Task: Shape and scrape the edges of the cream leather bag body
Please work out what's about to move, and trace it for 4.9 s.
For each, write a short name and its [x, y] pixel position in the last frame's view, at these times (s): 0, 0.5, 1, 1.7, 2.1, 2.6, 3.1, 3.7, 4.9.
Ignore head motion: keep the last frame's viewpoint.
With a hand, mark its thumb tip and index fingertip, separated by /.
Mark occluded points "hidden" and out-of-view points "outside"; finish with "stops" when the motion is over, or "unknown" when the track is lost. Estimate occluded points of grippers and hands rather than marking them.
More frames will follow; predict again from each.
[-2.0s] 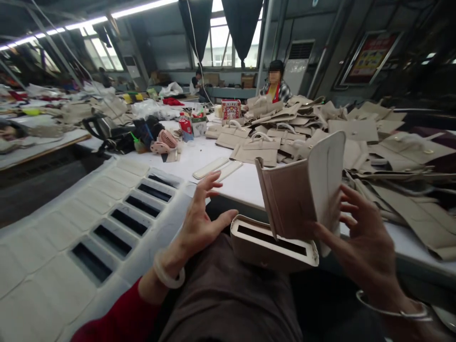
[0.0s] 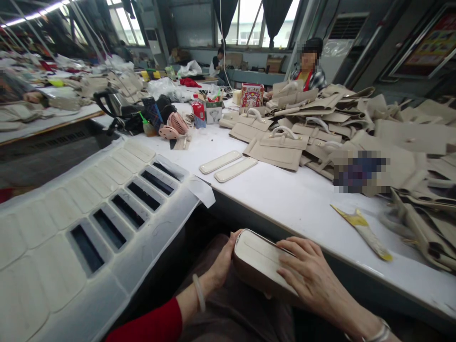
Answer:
cream leather bag body: [264, 276] [272, 280] [277, 288] [277, 291] [276, 291] [277, 291] [277, 291] [279, 294] [260, 271]
cream oblong base panel: [274, 263] [289, 274] [291, 274] [293, 273] [294, 275] [295, 274] [295, 275] [298, 272] [294, 271]
left hand: [234, 232]/[251, 233] [234, 232]/[248, 230] [236, 234]/[247, 229] [237, 233]/[247, 229] [238, 234]/[248, 229] [242, 237]/[250, 232] [245, 237]/[253, 234] [248, 237]/[255, 234] [340, 322]/[353, 312]
right hand: [282, 270]/[279, 266] [250, 251]/[249, 251] [246, 251]/[242, 245] [246, 248]/[242, 245] [247, 249]/[244, 244] [246, 250]/[244, 244] [247, 251]/[245, 243] [246, 251]/[246, 240] unknown

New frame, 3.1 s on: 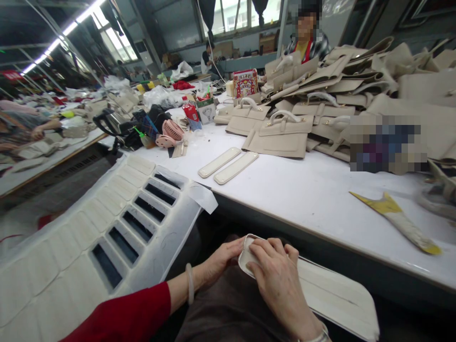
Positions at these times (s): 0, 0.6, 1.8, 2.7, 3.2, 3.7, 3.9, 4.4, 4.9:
cream leather bag body: [296, 294] [302, 287] [306, 286] [301, 285] [297, 283] [303, 290] [301, 289] [311, 257] [300, 291]
cream oblong base panel: [308, 287] [311, 282] [306, 283] [301, 281] [298, 278] [304, 283] stops
left hand: [247, 245]/[257, 239] [249, 246]/[259, 239] outside/[389, 334] outside/[378, 335] [374, 324]/[373, 326] [370, 292]/[381, 308] [367, 291]/[379, 305] [369, 290]/[390, 306] [368, 291]/[376, 297]

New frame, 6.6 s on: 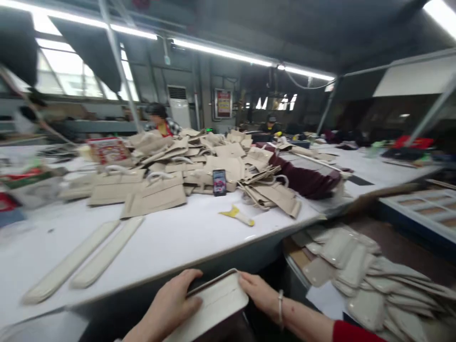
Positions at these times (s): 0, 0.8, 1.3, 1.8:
cream leather bag body: [208, 314] [197, 304] [196, 311] [195, 319]
cream oblong base panel: [208, 306] [197, 307] [196, 311] [195, 316]
right hand: [233, 280]/[225, 283] [234, 278]/[228, 270] unknown

